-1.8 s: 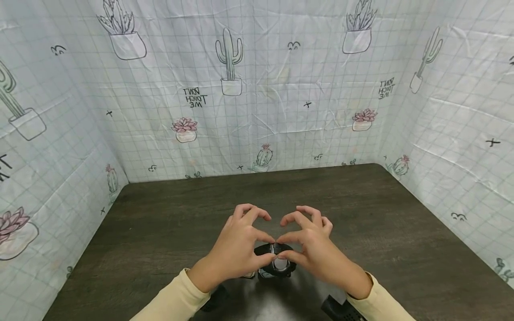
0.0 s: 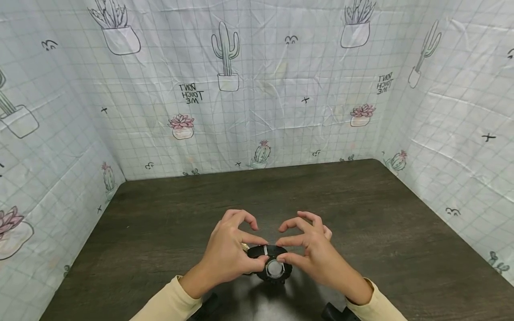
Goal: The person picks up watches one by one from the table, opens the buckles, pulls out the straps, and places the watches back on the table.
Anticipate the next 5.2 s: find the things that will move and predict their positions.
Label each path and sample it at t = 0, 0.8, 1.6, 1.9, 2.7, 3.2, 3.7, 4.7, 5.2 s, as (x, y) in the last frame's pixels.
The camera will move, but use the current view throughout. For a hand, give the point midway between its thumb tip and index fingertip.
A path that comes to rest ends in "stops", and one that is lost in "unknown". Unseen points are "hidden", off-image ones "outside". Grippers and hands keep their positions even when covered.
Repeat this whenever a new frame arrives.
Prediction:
black wristwatch: (272, 264) (274, 267) (275, 267) (276, 266) (282, 260) (282, 265) (282, 265) (281, 270) (276, 267)
left hand: (271, 252) (276, 253) (274, 253) (273, 253) (280, 254) (279, 256) (277, 257) (276, 258) (282, 256)

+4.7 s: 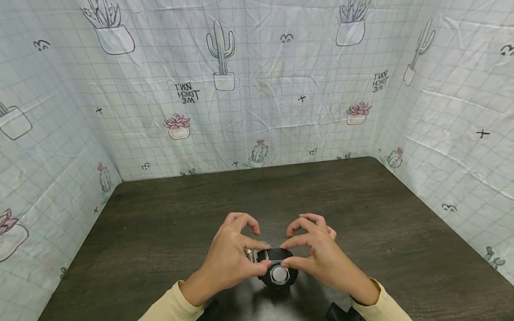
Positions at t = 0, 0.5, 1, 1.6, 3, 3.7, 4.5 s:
black wristwatch: (278, 269) (274, 266) (276, 270) (276, 258) (307, 264) (301, 262) (301, 262)
left hand: (274, 257) (279, 255) (280, 257) (267, 250) (288, 236) (286, 233) (263, 244)
right hand: (284, 261) (280, 260) (282, 263) (293, 255) (321, 230) (316, 231) (315, 231)

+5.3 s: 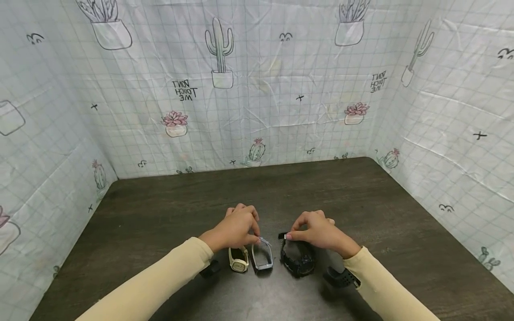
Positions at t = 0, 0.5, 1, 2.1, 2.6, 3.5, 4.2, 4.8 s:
light blue wristwatch: (262, 255) (264, 251) (265, 241) (265, 244) (265, 246) (264, 249) stops
right hand: (292, 236) (272, 243) (271, 241) (274, 245) (274, 247) (271, 247) (269, 248) (269, 252)

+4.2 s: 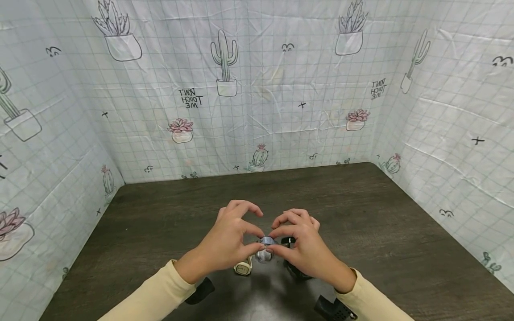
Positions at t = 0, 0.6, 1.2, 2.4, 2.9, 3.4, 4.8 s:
light blue wristwatch: (266, 250) (269, 253) (269, 252) (272, 254) (274, 257) (270, 261) (274, 261)
left hand: (269, 246) (271, 249) (273, 248) (271, 250) (275, 254) stops

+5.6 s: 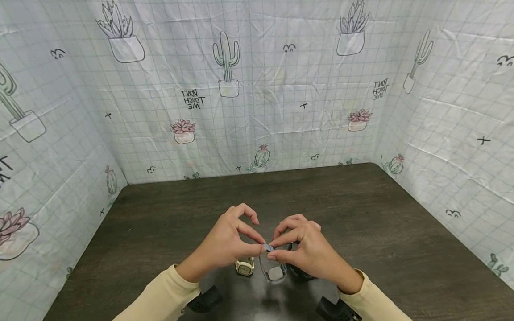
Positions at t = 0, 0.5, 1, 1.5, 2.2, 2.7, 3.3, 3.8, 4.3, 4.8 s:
light blue wristwatch: (273, 265) (276, 261) (274, 257) (273, 257) (274, 254) (276, 254) (276, 255) (267, 253) (263, 254) (262, 255)
right hand: (272, 257) (272, 259) (271, 254) (270, 252) (272, 251) (273, 252) (273, 251) (263, 249) (262, 249) (265, 245)

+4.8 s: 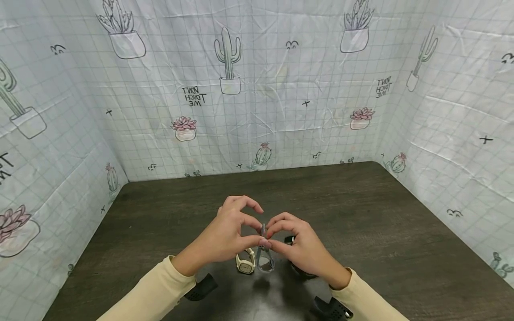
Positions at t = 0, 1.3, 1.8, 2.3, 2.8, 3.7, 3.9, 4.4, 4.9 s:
light blue wristwatch: (265, 254) (263, 253) (272, 255) (266, 251) (263, 252) (263, 244) (262, 244) (263, 245) (271, 261)
left hand: (269, 242) (269, 243) (269, 243) (273, 242) (271, 240) (264, 249) (262, 249) (262, 251) (266, 261)
right hand: (268, 244) (275, 243) (267, 251) (265, 247) (263, 247) (268, 240) (272, 238) (279, 235) (286, 249)

